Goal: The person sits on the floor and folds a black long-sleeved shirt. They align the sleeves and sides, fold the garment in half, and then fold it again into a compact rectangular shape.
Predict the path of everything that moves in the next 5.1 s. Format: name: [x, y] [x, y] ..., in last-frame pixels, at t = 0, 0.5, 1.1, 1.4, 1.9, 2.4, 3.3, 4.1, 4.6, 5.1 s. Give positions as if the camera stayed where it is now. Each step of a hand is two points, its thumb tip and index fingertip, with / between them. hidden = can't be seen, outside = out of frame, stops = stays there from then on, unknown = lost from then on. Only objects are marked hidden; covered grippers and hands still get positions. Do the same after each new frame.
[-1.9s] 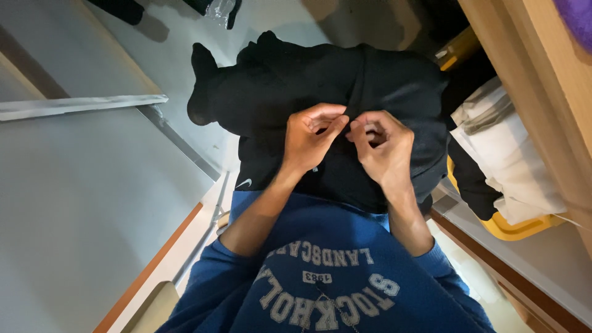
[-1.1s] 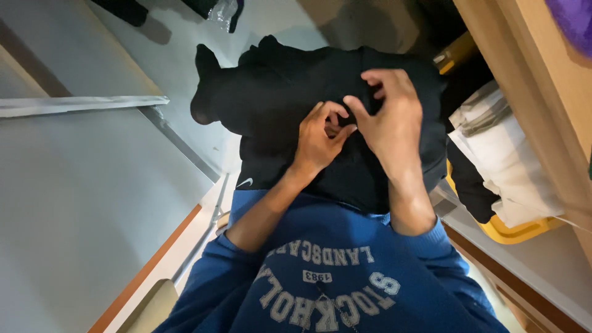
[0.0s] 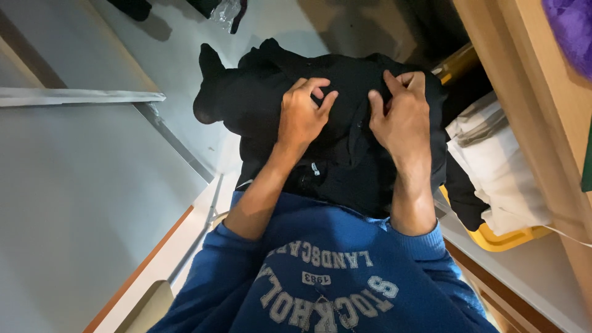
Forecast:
black long-sleeved button shirt: [350, 120] [347, 122] [355, 118] [368, 120] [363, 133] [374, 131] [368, 134] [361, 138] [366, 138] [365, 149]
left hand: [335, 93]/[326, 82] [331, 99]/[325, 96] [384, 160]/[378, 155] [377, 154]/[374, 148] [340, 121]/[340, 115] [380, 108]/[380, 99] [373, 109]/[380, 101] [374, 109]/[374, 102] [373, 107]/[370, 102] [374, 126]/[367, 117]
right hand: [372, 94]/[385, 72] [376, 89]/[384, 79] [428, 136]/[437, 133] [424, 130]/[438, 128] [428, 140]/[431, 135] [412, 108]/[417, 106] [394, 115]/[391, 108] [377, 113]/[385, 108] [380, 116]/[384, 115] [382, 99]/[401, 77]

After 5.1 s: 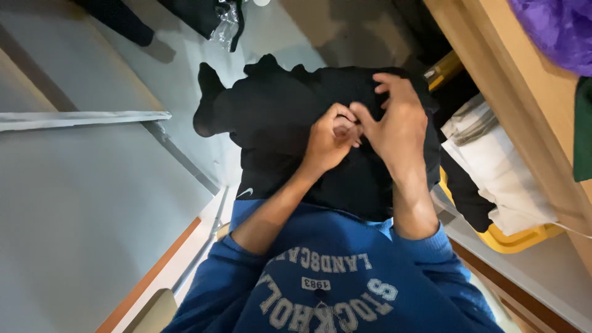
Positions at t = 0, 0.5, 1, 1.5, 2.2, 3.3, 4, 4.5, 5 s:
black long-sleeved button shirt: [352, 153] [340, 125] [350, 126] [347, 107] [352, 105] [363, 134] [363, 147] [361, 147] [357, 151]
left hand: [361, 130]/[353, 122] [386, 178]/[380, 169] [380, 168]/[372, 167] [385, 128]/[376, 127] [380, 126]/[381, 128] [358, 121]/[353, 113] [364, 126]/[366, 121] [361, 126]/[365, 123] [358, 126]/[360, 134]
right hand: [363, 103]/[378, 82] [419, 148]/[404, 136] [401, 151]/[405, 135] [395, 148]/[397, 124] [398, 136]/[395, 125] [390, 129]/[394, 125] [379, 130]/[382, 125] [379, 131]/[377, 123] [367, 132]/[373, 124]

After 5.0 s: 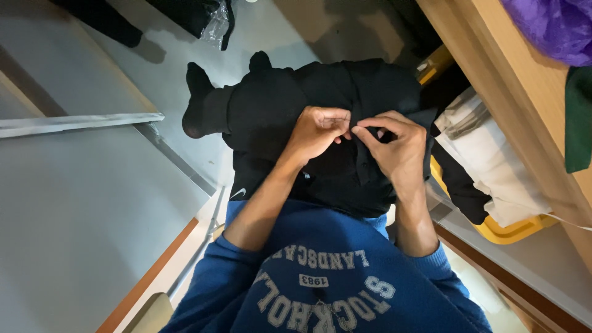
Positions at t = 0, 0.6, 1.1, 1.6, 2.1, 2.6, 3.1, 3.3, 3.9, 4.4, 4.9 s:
black long-sleeved button shirt: [347, 148] [347, 144] [349, 142] [353, 147] [336, 132] [326, 135] [336, 132] [330, 140] [322, 132] [323, 135] [327, 135]
left hand: [348, 123]/[350, 131] [356, 117]/[356, 112] [356, 114]/[355, 112] [355, 123]/[349, 112] [297, 109]/[289, 99] [282, 200]/[279, 199] [322, 147]/[319, 143] [328, 130]/[327, 119] [304, 108]/[290, 108] [311, 112]/[311, 109] [315, 118]/[311, 106]
right hand: [356, 129]/[362, 121] [357, 122]/[364, 119] [363, 120]/[367, 116] [374, 122]/[375, 111] [373, 121]/[375, 104] [379, 180]/[375, 155] [358, 145]/[362, 132] [336, 123]/[343, 109] [382, 115]/[371, 89] [374, 118]/[372, 103] [369, 112]/[372, 103]

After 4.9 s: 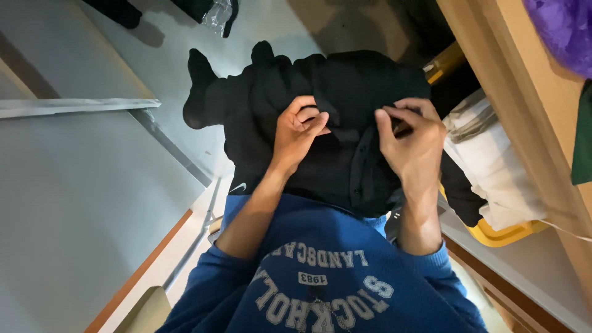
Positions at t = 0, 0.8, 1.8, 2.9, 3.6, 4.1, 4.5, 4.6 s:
black long-sleeved button shirt: [338, 134] [348, 142] [354, 147] stops
left hand: [326, 116]/[323, 104] [349, 123]/[341, 100] [361, 129]/[351, 104] [362, 123]/[351, 101] [364, 122]/[354, 102] stops
right hand: [384, 114]/[388, 105] [388, 132]/[385, 132] [380, 131]/[382, 126] [370, 123]/[374, 120] [377, 121]/[375, 118] [377, 123]/[376, 118] [375, 127]/[378, 118] [373, 128]/[377, 119]

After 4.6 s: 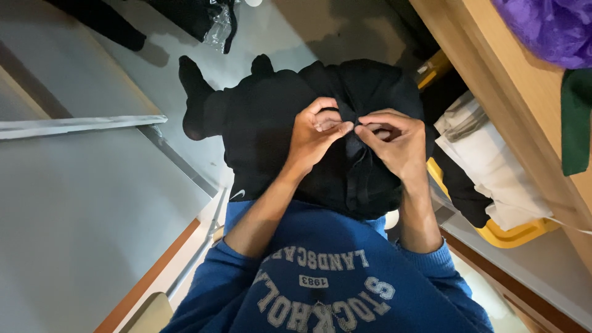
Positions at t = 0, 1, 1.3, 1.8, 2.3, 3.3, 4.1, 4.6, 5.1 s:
black long-sleeved button shirt: [342, 148] [341, 145] [341, 145] [344, 151] [341, 157] [325, 150] [335, 159] [328, 159] [327, 150]
left hand: [351, 127]/[343, 108] [345, 117]/[349, 117] [342, 119]/[346, 118] [348, 117]/[347, 113] [351, 125]/[350, 122] [271, 207]/[268, 199] [319, 158]/[327, 140] [326, 145]/[327, 140] [309, 126]/[310, 123]
right hand: [359, 129]/[362, 121] [354, 124]/[361, 118] [362, 123]/[363, 120] [356, 127]/[358, 121] [362, 126]/[363, 123] [411, 203]/[416, 204] [363, 141]/[376, 136] [375, 155]/[381, 142] [370, 148]/[363, 138]

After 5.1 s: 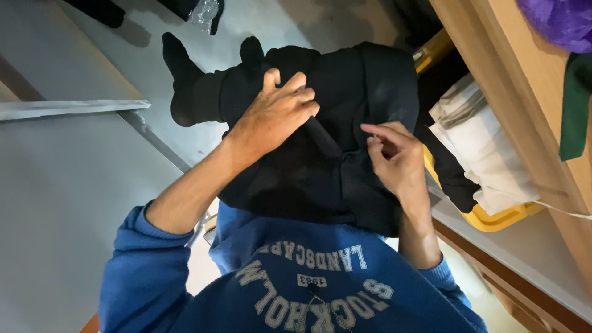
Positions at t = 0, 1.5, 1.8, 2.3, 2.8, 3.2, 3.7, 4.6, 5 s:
black long-sleeved button shirt: [326, 141] [326, 142] [324, 148] [328, 147] [330, 149] [332, 149] [336, 175] stops
left hand: [308, 115]/[308, 112] [330, 105]/[321, 92] [342, 102]/[335, 94] [347, 105]/[338, 104] [335, 108]/[333, 106] [336, 111]/[335, 109] [362, 128]/[357, 126] [359, 127]/[355, 126] [357, 128]/[355, 127]
right hand: [369, 139]/[363, 129] [363, 125]/[368, 122] [365, 126]/[370, 123] [369, 131]/[376, 124] [385, 126]/[386, 122] [396, 118]/[399, 114] [389, 121]/[389, 119] [372, 130]/[376, 123] [374, 136]/[373, 129]

